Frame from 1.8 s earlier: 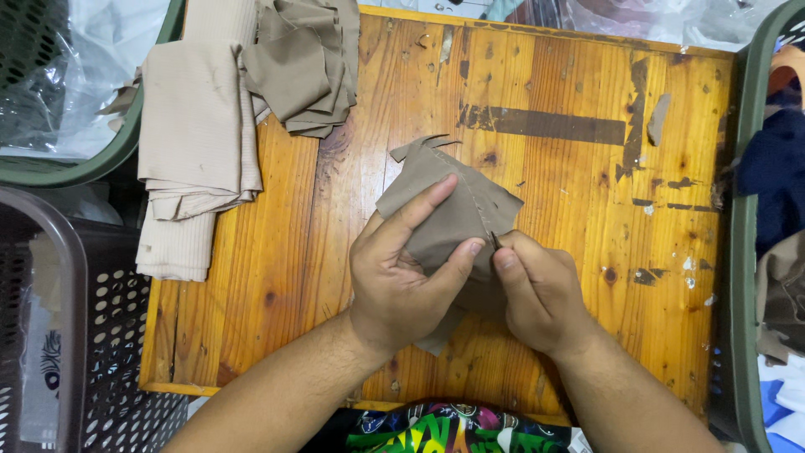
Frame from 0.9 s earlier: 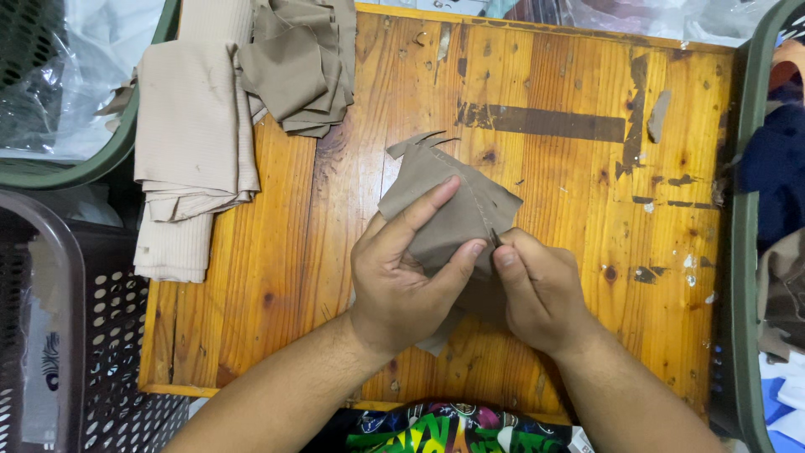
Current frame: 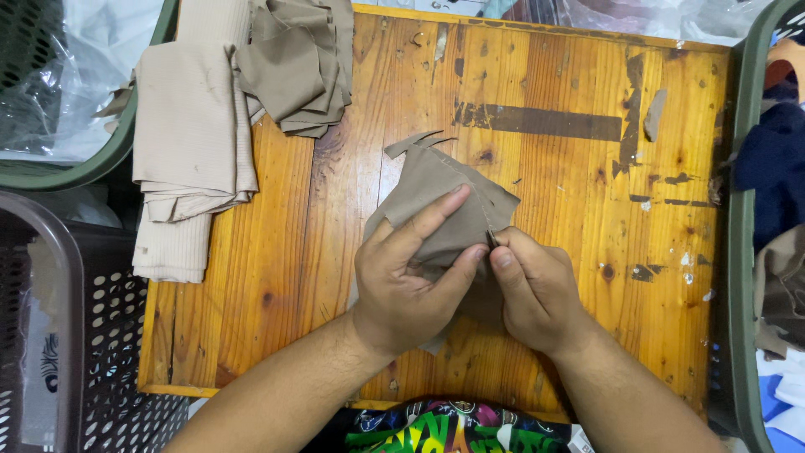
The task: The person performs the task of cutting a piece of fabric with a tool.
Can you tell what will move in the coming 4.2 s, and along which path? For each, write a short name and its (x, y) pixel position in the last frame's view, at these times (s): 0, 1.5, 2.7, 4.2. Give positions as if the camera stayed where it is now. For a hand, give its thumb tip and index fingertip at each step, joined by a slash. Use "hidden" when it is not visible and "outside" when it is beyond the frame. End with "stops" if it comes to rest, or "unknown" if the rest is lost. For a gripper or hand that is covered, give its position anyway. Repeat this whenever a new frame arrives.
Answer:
black thread snips: (494, 243) (524, 244) (487, 251) (486, 249)
left hand: (477, 243)/(461, 195) (466, 232)/(470, 192) (456, 221)/(429, 166) (458, 221)/(432, 169)
right hand: (501, 252)/(494, 276) (488, 244)/(492, 234) (494, 244)/(490, 285) (495, 247)/(498, 285)

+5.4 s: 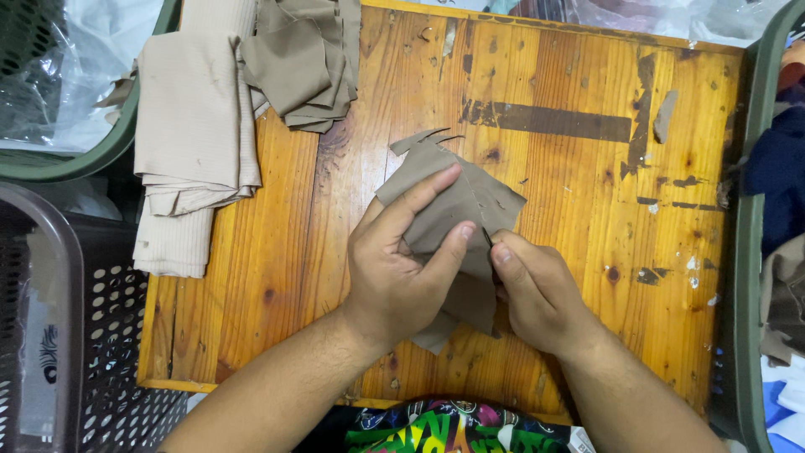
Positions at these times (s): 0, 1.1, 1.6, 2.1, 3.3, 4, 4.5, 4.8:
brown fabric piece: (452, 219) (456, 220) (457, 223) (460, 224) (462, 226) (465, 230) (464, 222) (460, 224)
black thread snips: (493, 250) (497, 245) (499, 246) (500, 247) (503, 246) (505, 247) (506, 244) (535, 236)
left hand: (464, 220)/(449, 171) (470, 228)/(457, 178) (475, 234)/(465, 186) (476, 238)/(465, 187) (482, 240)/(470, 189) (488, 244)/(479, 196) (481, 238)/(466, 186) (486, 247)/(494, 197)
right hand: (500, 247)/(501, 285) (505, 249)/(510, 286) (506, 250)/(504, 286) (506, 250)/(511, 287) (509, 250)/(511, 288) (513, 249)/(519, 287) (519, 251)/(510, 285) (493, 245)/(502, 232)

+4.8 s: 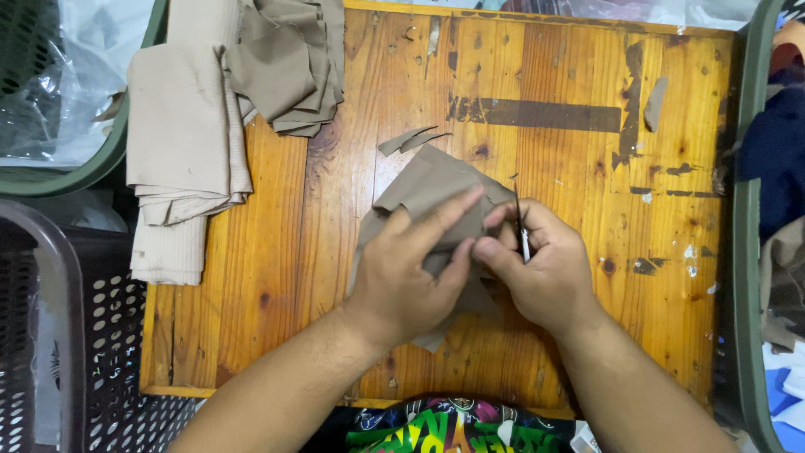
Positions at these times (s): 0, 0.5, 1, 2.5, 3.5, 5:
black thread snips: (522, 230) (542, 225) (539, 231) (484, 247) (478, 244) (479, 243)
left hand: (470, 244)/(474, 194) (486, 255)/(490, 212) (483, 250)/(475, 188) (460, 232)/(438, 186) stops
right hand: (480, 241)/(489, 228) (501, 227)/(502, 227) (496, 239)/(495, 224) (490, 259)/(471, 262) (483, 258)/(466, 265) (486, 257)/(478, 275)

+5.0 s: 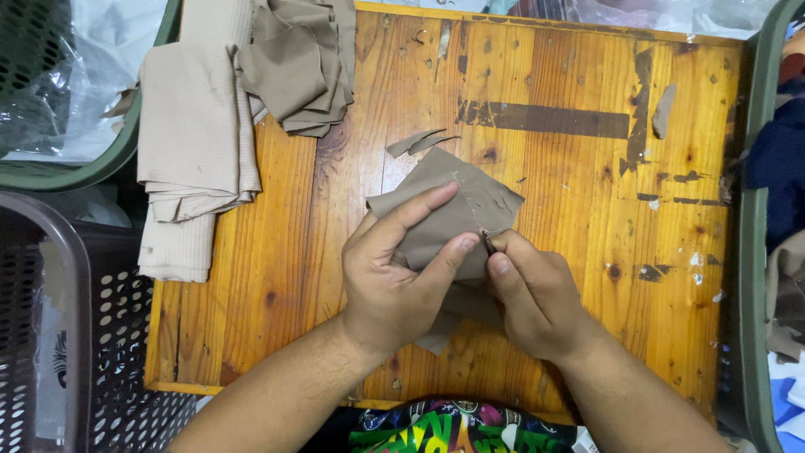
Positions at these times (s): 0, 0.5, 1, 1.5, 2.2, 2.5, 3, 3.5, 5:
brown fabric piece: (447, 223) (452, 229) (452, 230) (453, 233) (457, 237) (458, 237) (457, 235) (455, 229) (449, 234)
black thread snips: (489, 247) (494, 246) (493, 246) (494, 245) (499, 247) (500, 246) (502, 242) (523, 260) (489, 252)
left hand: (468, 234)/(449, 189) (477, 240)/(461, 198) (479, 240)/(463, 198) (480, 244)/(466, 201) (484, 251)/(478, 210) (484, 249)/(477, 208) (485, 251)/(472, 201) (465, 233)/(464, 201) (474, 245)/(454, 209)
right hand: (497, 260)/(487, 278) (500, 259)/(496, 278) (499, 261)/(494, 280) (502, 258)/(498, 280) (508, 257)/(499, 279) (507, 257)/(497, 279) (509, 251)/(504, 282) (481, 259)/(491, 260) (496, 261)/(464, 254)

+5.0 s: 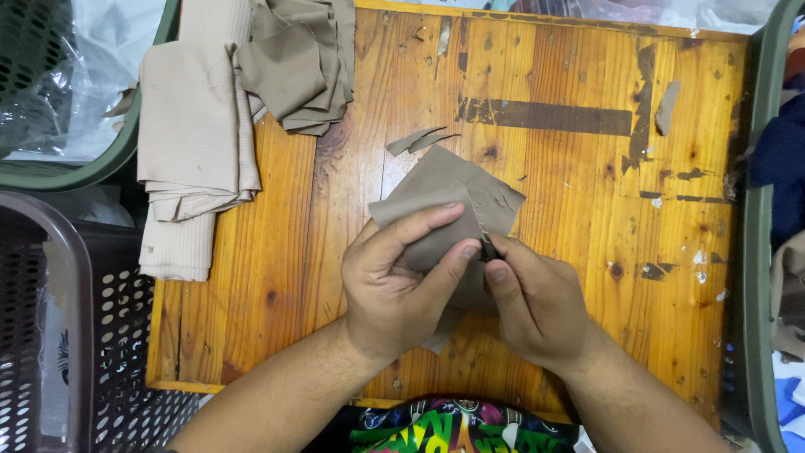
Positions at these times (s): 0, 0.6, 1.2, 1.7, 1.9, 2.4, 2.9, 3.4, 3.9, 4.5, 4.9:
black thread snips: (489, 250) (490, 251) (492, 250) (493, 250) (494, 250) (495, 251) (498, 253) (502, 251) (504, 250) (529, 259) (521, 268)
left hand: (474, 244)/(454, 207) (476, 246)/(456, 209) (478, 242)/(457, 205) (479, 246)/(458, 209) (480, 248)/(467, 214) (479, 251)/(470, 218) (482, 255)/(470, 222) (488, 256)/(484, 227) (489, 256)/(490, 227) (465, 244)/(473, 217) (468, 235)/(453, 196)
right hand: (497, 260)/(465, 253) (504, 257)/(463, 262) (505, 258)/(468, 275) (507, 256)/(473, 273) (512, 257)/(474, 275) (511, 260)/(480, 280) (513, 262)/(483, 284) (520, 257)/(488, 280) (524, 258)/(492, 286) (490, 250)/(491, 250) (483, 264)/(489, 269)

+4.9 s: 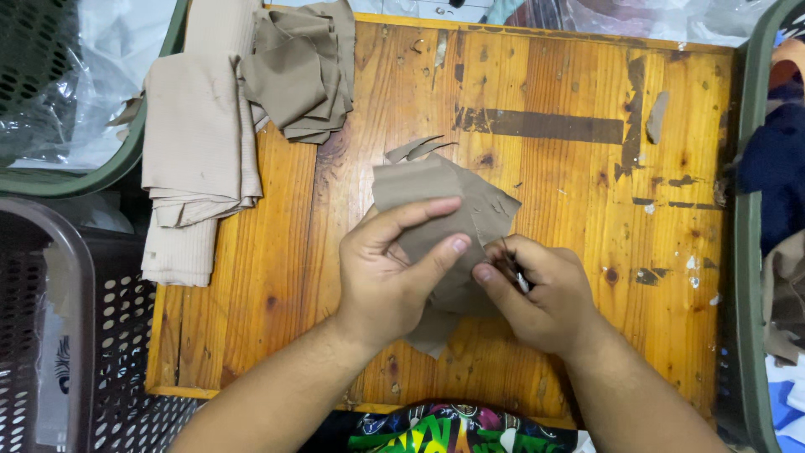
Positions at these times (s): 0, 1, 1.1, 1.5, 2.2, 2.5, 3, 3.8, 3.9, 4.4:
brown fabric piece: (447, 228) (445, 234) (445, 234) (444, 236) (442, 242) (435, 238) (440, 234) (426, 228) stops
black thread snips: (516, 271) (485, 254) (485, 254) (483, 255) (486, 254) (503, 252) (486, 258) (511, 256) (511, 253) (499, 254)
left hand: (464, 238)/(449, 200) (468, 249)/(449, 212) (469, 246)/(449, 212) (465, 249)/(445, 214) (465, 249)/(448, 215) (462, 244)/(444, 209) (460, 245)/(446, 209) (445, 227)/(427, 189) stops
right hand: (479, 267)/(485, 272) (492, 265)/(474, 272) (494, 265)/(476, 275) (490, 265)/(472, 275) (494, 264)/(473, 277) (517, 260)/(487, 259) (503, 280)/(498, 259) (498, 269)/(513, 254) (527, 261)/(490, 224) (504, 275)/(484, 259)

